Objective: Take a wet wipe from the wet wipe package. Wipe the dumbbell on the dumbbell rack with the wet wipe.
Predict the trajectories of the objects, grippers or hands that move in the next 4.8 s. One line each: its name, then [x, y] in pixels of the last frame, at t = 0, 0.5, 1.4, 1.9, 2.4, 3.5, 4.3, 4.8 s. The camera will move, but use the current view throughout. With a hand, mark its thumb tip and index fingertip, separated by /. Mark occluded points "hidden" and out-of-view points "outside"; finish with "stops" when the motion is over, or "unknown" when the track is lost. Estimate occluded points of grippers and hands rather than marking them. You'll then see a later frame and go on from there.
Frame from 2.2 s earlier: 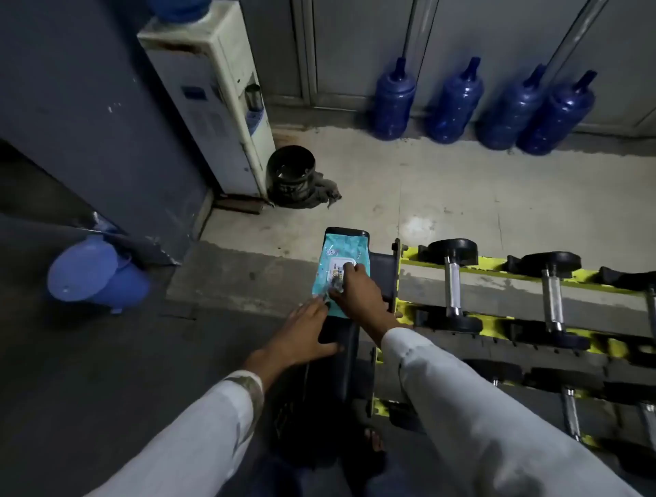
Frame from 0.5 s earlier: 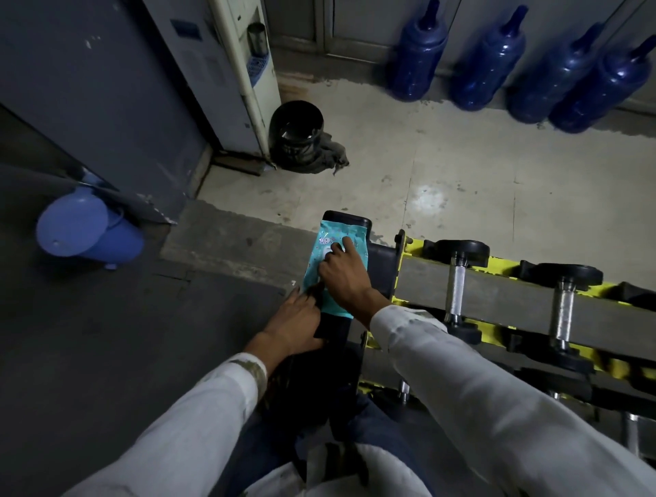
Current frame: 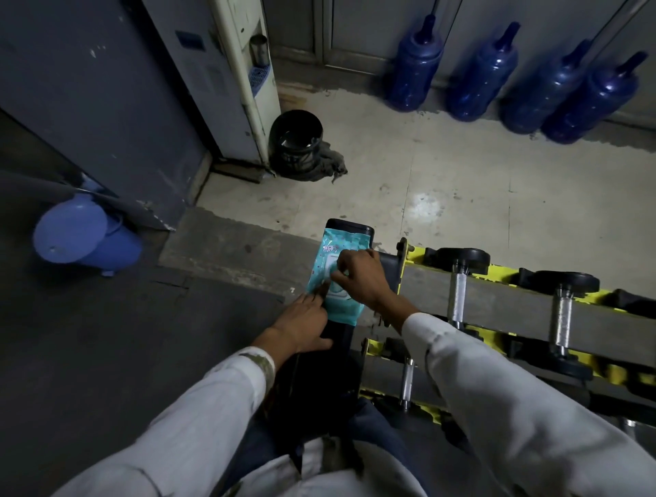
white wet wipe: hidden [352, 259] [425, 335] [497, 337] [466, 302] [472, 282] [453, 276] [453, 306]
left hand: [333, 337]/[320, 305] [331, 333]/[326, 287] [423, 321]/[432, 324] [478, 331]/[468, 321] [472, 386]/[472, 333] [455, 394]/[465, 334] stops
right hand: [333, 271]/[343, 274] [374, 222]/[370, 229] [441, 322]/[437, 311] [510, 340]/[501, 336] [475, 330]/[460, 305] [471, 290]/[464, 288] [477, 295]/[460, 273] [463, 312]/[458, 312]

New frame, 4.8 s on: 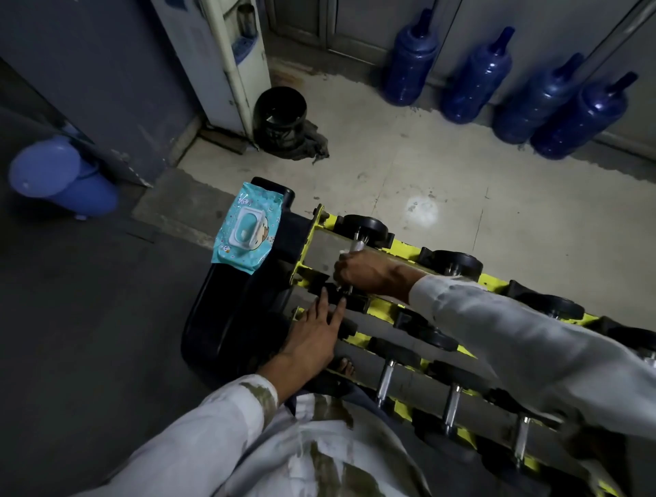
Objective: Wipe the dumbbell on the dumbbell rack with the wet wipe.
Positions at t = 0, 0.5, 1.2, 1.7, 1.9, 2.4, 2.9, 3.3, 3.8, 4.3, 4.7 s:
white wet wipe: [343, 268] [351, 284] [369, 245] [356, 245] [352, 239] [355, 258] [359, 277] [343, 257] [350, 249] [358, 251] [349, 245]
left hand: [325, 342]/[340, 292] [329, 346]/[340, 293] [325, 345]/[340, 291] [335, 334]/[342, 290] [333, 336]/[344, 290] [332, 327]/[338, 297] [336, 337]/[343, 291] [332, 339]/[343, 291] [328, 332]/[342, 289] stops
right hand: [350, 275]/[347, 275] [354, 290]/[358, 291] [367, 249]/[369, 245] [353, 272]/[346, 260] [349, 262]/[348, 260] [337, 287]/[338, 283] [360, 291]/[354, 285] [361, 263]/[353, 255] [364, 254]/[362, 245] [363, 251]/[358, 246] [356, 265]/[350, 247]

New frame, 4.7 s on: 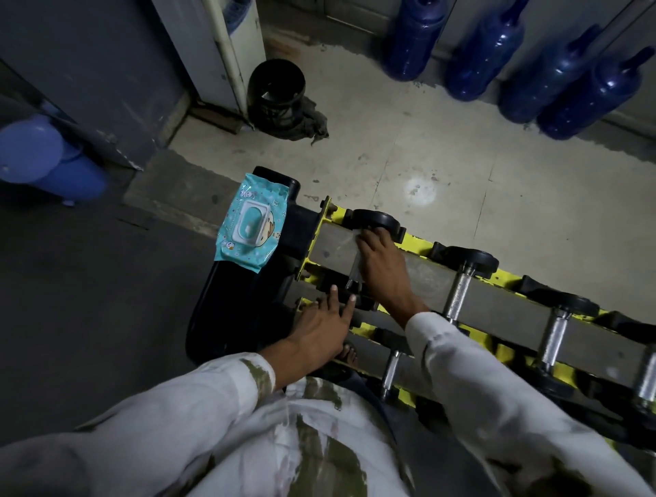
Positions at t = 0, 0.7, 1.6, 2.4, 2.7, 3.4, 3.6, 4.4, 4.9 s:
white wet wipe: [360, 241] hidden [377, 249] [359, 258] [365, 236] [363, 268] [362, 277] [366, 278] [367, 280]
left hand: [338, 331]/[354, 287] [341, 330]/[350, 294] [347, 336]/[353, 290] [343, 333]/[351, 288] [338, 332]/[351, 288] [336, 336]/[352, 293] [337, 334]/[360, 295] [339, 298]/[360, 285] [330, 299]/[349, 290]
right hand: [367, 262]/[361, 243] [351, 277]/[347, 281] [375, 259]/[363, 248] [367, 284]/[360, 256] [369, 252]/[363, 245] [357, 277]/[352, 275] [361, 283]/[361, 276] [366, 284]/[356, 280] [367, 286]/[363, 281]

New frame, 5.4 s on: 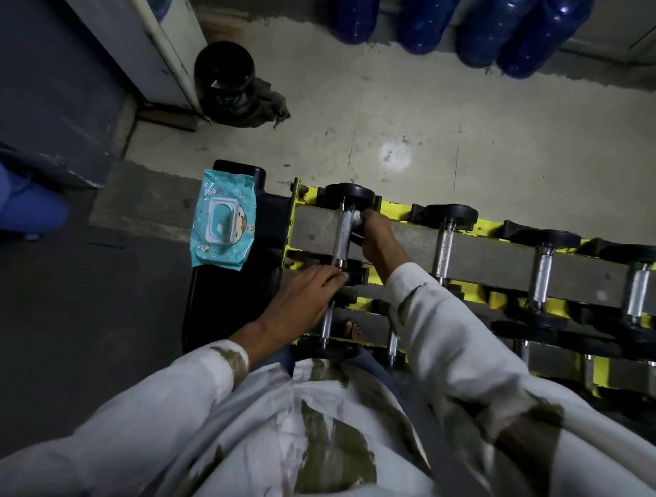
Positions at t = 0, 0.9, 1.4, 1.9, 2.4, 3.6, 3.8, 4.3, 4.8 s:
white wet wipe: [356, 218] [334, 245] [343, 262] [445, 266] hidden [456, 240] [454, 240] [439, 238] [443, 256]
left hand: [322, 303]/[342, 275] [322, 320]/[335, 277] [331, 320]/[340, 285] [418, 330]/[441, 292] [441, 346]/[448, 302] [436, 341]/[448, 300] [433, 340]/[446, 300] [441, 341]/[448, 299] [451, 344]/[449, 306]
right hand: [356, 227]/[351, 220] [348, 257]/[331, 247] [350, 260]/[336, 256] [450, 276]/[437, 260] [450, 291]/[431, 284] [453, 243]/[448, 237] [460, 237]/[457, 237] [454, 245]/[436, 236] [433, 276]/[429, 273]

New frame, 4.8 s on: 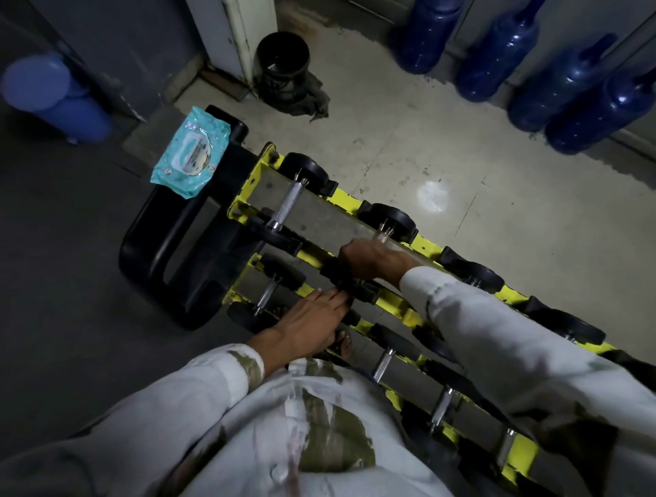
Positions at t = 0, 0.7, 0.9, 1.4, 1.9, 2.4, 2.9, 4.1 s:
white wet wipe: [368, 252] [367, 278] [378, 258] [379, 258] [368, 274] [388, 241] [378, 236] [365, 278]
left hand: [335, 327]/[350, 295] [332, 327]/[351, 289] [334, 326]/[352, 288] [351, 290]/[366, 283] [335, 293]/[359, 279] [320, 317]/[351, 291] [326, 312]/[356, 283] [336, 329]/[349, 287]
right hand: [350, 265]/[350, 263] [364, 287]/[365, 287] [373, 266]/[373, 263] [372, 269]/[372, 260] [369, 284]/[364, 277] [384, 247]/[380, 239] [377, 244]/[380, 232] [370, 280]/[366, 280]

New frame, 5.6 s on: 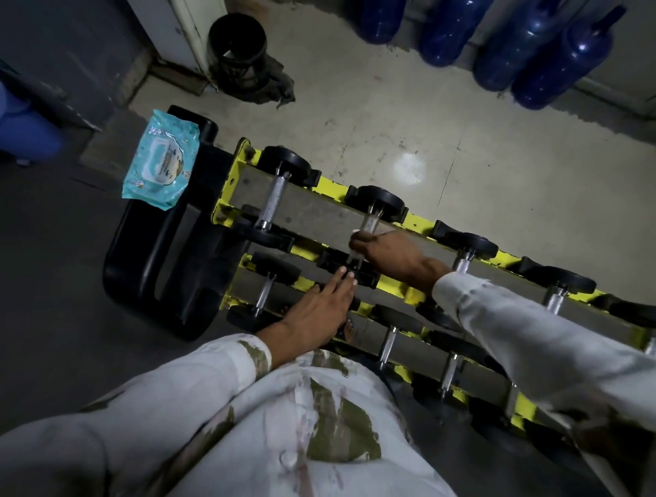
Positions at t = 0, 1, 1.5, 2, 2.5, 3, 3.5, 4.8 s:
white wet wipe: [355, 240] [359, 235] [361, 232] [380, 220] [375, 239] [341, 255] hidden [454, 278]
left hand: [331, 313]/[350, 275] [330, 308]/[348, 275] [336, 315]/[350, 276] [331, 318]/[350, 277] [332, 312]/[351, 276] [335, 311]/[348, 281] [334, 315]/[347, 293] [432, 364]/[455, 323]
right hand: [369, 251]/[353, 244] [349, 252]/[350, 252] [365, 249]/[360, 238] [382, 221]/[376, 227] [368, 247]/[362, 250] [342, 256]/[346, 252] [344, 257]/[346, 255] [462, 290]/[454, 279]

